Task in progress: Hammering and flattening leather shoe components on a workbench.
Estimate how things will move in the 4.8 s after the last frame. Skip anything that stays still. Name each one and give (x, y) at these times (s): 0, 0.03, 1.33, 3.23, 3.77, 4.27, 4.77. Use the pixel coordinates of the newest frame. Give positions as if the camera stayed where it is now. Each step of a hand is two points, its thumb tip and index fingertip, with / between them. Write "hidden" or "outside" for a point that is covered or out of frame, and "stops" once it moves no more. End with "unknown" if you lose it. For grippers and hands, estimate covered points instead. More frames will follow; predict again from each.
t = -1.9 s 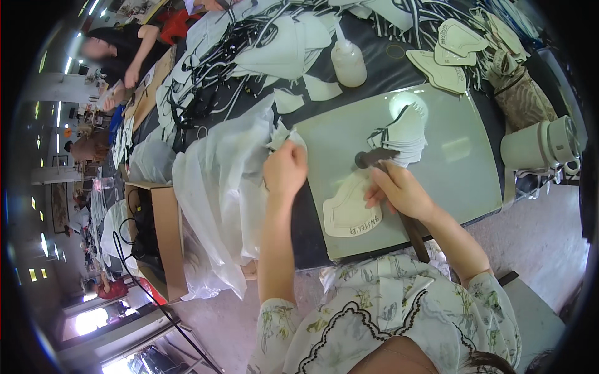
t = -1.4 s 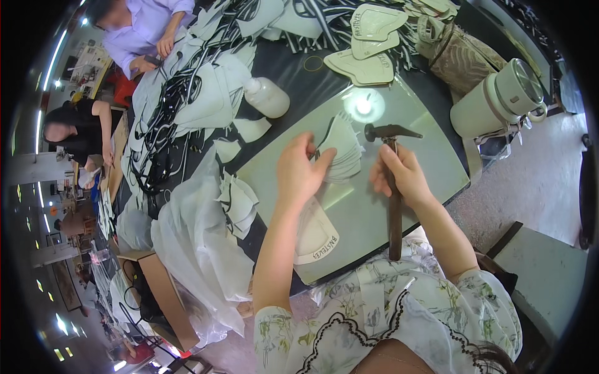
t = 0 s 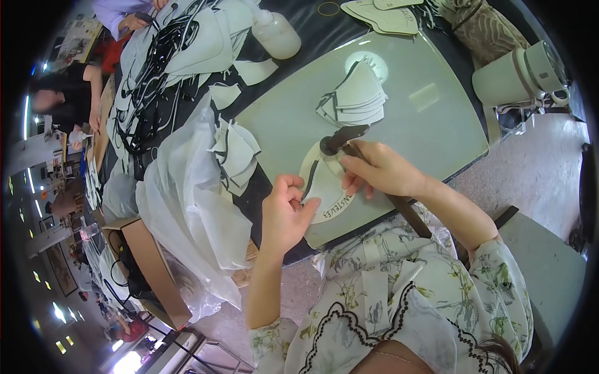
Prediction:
wooden-handled hammer: (376, 178) (376, 178) (366, 141) (375, 152) (379, 150) (376, 149) (374, 151)
white black-edged leather piece: (324, 185) (324, 185) (326, 180) (329, 181) stops
left hand: (317, 201)/(300, 184) (316, 201)/(300, 185) (344, 227)/(342, 196) (327, 177)/(324, 171) (330, 182)/(327, 173) stops
right hand: (343, 159)/(346, 171) (342, 160)/(345, 171) (347, 164)/(366, 151) stops

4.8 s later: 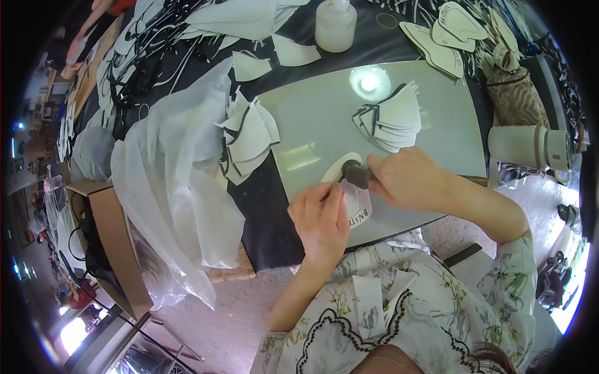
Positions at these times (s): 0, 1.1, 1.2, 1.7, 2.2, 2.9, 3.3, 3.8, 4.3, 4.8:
wooden-handled hammer: (395, 175) (384, 185) (378, 186) (376, 189) (377, 190) (391, 174) (382, 165) (383, 176) (365, 200) (376, 198)
cream lettered template card: (348, 192) (344, 193) (343, 191) (342, 192) (340, 194) stops
white black-edged leather piece: (349, 194) (346, 199) (345, 197) (343, 200) (343, 203) (340, 206) (336, 210) (328, 212) (329, 215) (333, 213)
left hand: (341, 198)/(339, 184) (340, 210)/(337, 193) (337, 206)/(337, 194) (336, 211)/(335, 197) (333, 211)/(331, 202) (339, 222)/(330, 207) (339, 225)/(330, 212) (340, 224)/(326, 224) (334, 227)/(323, 225) (333, 227)/(327, 219)
right hand: (366, 186)/(386, 174) (362, 198)/(381, 183) (360, 197)/(379, 182) (360, 196)/(380, 184) (363, 198)/(383, 186) (361, 197)/(371, 181) (362, 201)/(368, 184) (360, 211)/(365, 193) (338, 218)/(349, 198) (346, 208)/(359, 194)

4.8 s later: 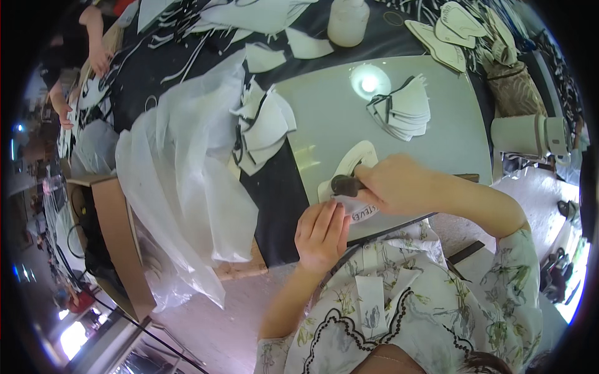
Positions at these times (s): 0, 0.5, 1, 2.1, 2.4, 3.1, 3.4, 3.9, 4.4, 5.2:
wooden-handled hammer: (388, 183) (402, 168) (400, 169) (400, 176) (401, 176) (430, 164) (437, 167) (400, 191) (400, 194) (384, 191)
white black-edged leather piece: (348, 198) (351, 188) (357, 179) (328, 190) (262, 108) (273, 123) stops
white black-edged leather piece: (409, 96) (409, 96) (409, 96) (409, 96) (409, 96) (412, 95) (329, 151) (348, 185) (345, 186) (343, 192)
left hand: (346, 216)/(340, 207) (337, 216)/(335, 208) (344, 173)/(341, 172) (313, 171)/(315, 185) (252, 125)/(244, 138) (401, 103)/(400, 90) (318, 162)/(310, 157) (333, 195)/(324, 191) (332, 196)/(320, 193) (327, 202)/(315, 205)
right hand: (359, 194)/(371, 180) (373, 177)/(388, 168) (371, 153)/(373, 165) (375, 158)/(377, 168) (377, 160)/(383, 173) (421, 136)/(411, 134) (427, 138)/(417, 144) (377, 173)/(377, 180) (375, 174)/(375, 180) (359, 182)/(363, 179)

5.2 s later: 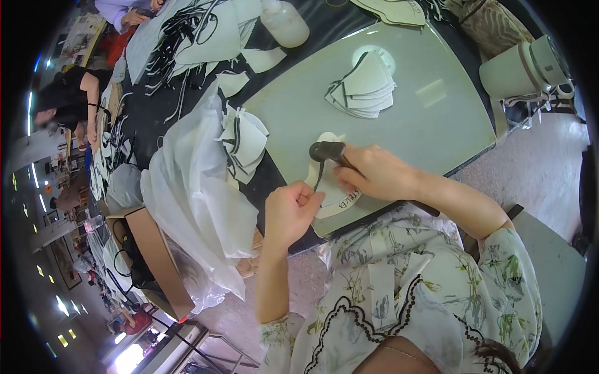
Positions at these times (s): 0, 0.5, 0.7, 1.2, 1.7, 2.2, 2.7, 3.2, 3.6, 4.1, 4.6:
wooden-handled hammer: (368, 174) (369, 171) (383, 141) (386, 145) (395, 140) (393, 132) (392, 137) (391, 139) (385, 148) (375, 147) (381, 146)
cream lettered template card: (332, 180) (332, 180) (332, 180) (332, 180) (342, 165) (340, 165) (340, 164) (337, 165) stops
white black-edged leather piece: (331, 182) (329, 175) (336, 168) (341, 172) (347, 170) stops
left hand: (321, 195)/(312, 199) (357, 221)/(346, 198) (354, 221)/(343, 191) (349, 204)/(345, 187) (339, 165)/(335, 155) (342, 165)/(335, 160) (348, 171)/(338, 160) (340, 176)/(334, 162) (342, 178)/(336, 163) (341, 184)/(334, 167) (335, 180)/(330, 168)
right hand: (338, 171)/(345, 167) (338, 172)/(346, 169) (361, 150)/(373, 140) (356, 157)/(373, 141) (361, 157)/(372, 139) (359, 154)/(370, 135) (357, 154)/(371, 137) (366, 151)/(373, 136) (359, 159)/(369, 141) stops

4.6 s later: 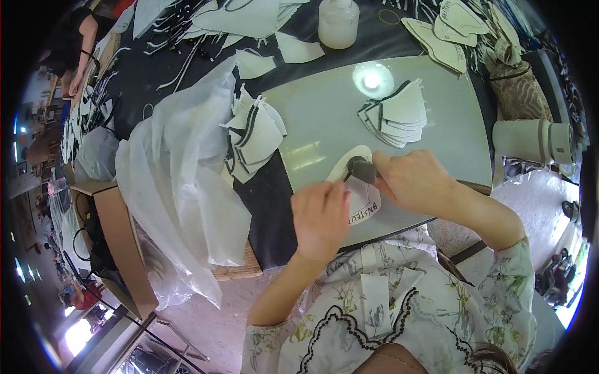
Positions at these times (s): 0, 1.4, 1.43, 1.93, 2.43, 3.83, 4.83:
wooden-handled hammer: (398, 175) (396, 150) (395, 150) (393, 149) (387, 160) (376, 193) (400, 183)
white black-edged leather piece: (356, 191) (350, 199) (350, 199) (346, 201) (342, 202) (340, 197) (348, 177)
left hand: (341, 197)/(341, 185) (341, 212)/(336, 203) (341, 212)/(335, 203) (341, 208)/(323, 194) (340, 208)/(315, 192) (342, 216)/(305, 188) (362, 179)/(335, 192)
right hand: (370, 181)/(389, 168) (369, 190)/(380, 170) (368, 191)/(380, 171) (368, 197)/(378, 174) (359, 202)/(363, 182) (340, 206)/(359, 189) (380, 154)/(378, 171)

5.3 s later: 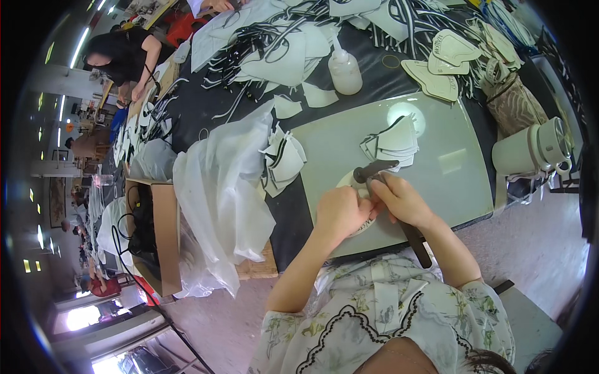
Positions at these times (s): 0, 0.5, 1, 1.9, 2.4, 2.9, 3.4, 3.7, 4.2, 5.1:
wooden-handled hammer: (395, 206) (393, 201) (431, 185) (409, 195) (393, 211) (386, 210) (385, 211) (386, 211) (389, 195) (396, 190)
white black-edged leather piece: (362, 199) (287, 149) (289, 158) stops
white black-edged leather piece: (396, 135) (396, 135) (396, 135) (330, 194) (350, 203) (350, 207) (349, 207) (346, 206) (347, 202) (351, 206)
left hand: (361, 203)/(348, 208) (279, 164)/(276, 171) (378, 138)/(365, 128) (327, 200)/(318, 189) (345, 212)/(332, 198) (338, 210)/(326, 200) (337, 214)/(330, 205) (338, 242)/(329, 219) (362, 234)/(355, 212) (347, 207)/(343, 191)
right hand: (373, 181)/(372, 189) (377, 171)/(371, 175) (437, 147)/(424, 164) (406, 158)/(397, 174) (375, 181)/(372, 189) (362, 193)/(362, 195) (365, 193)/(364, 195) (364, 195)/(364, 196) (374, 200)/(389, 191) (364, 200)/(382, 191)

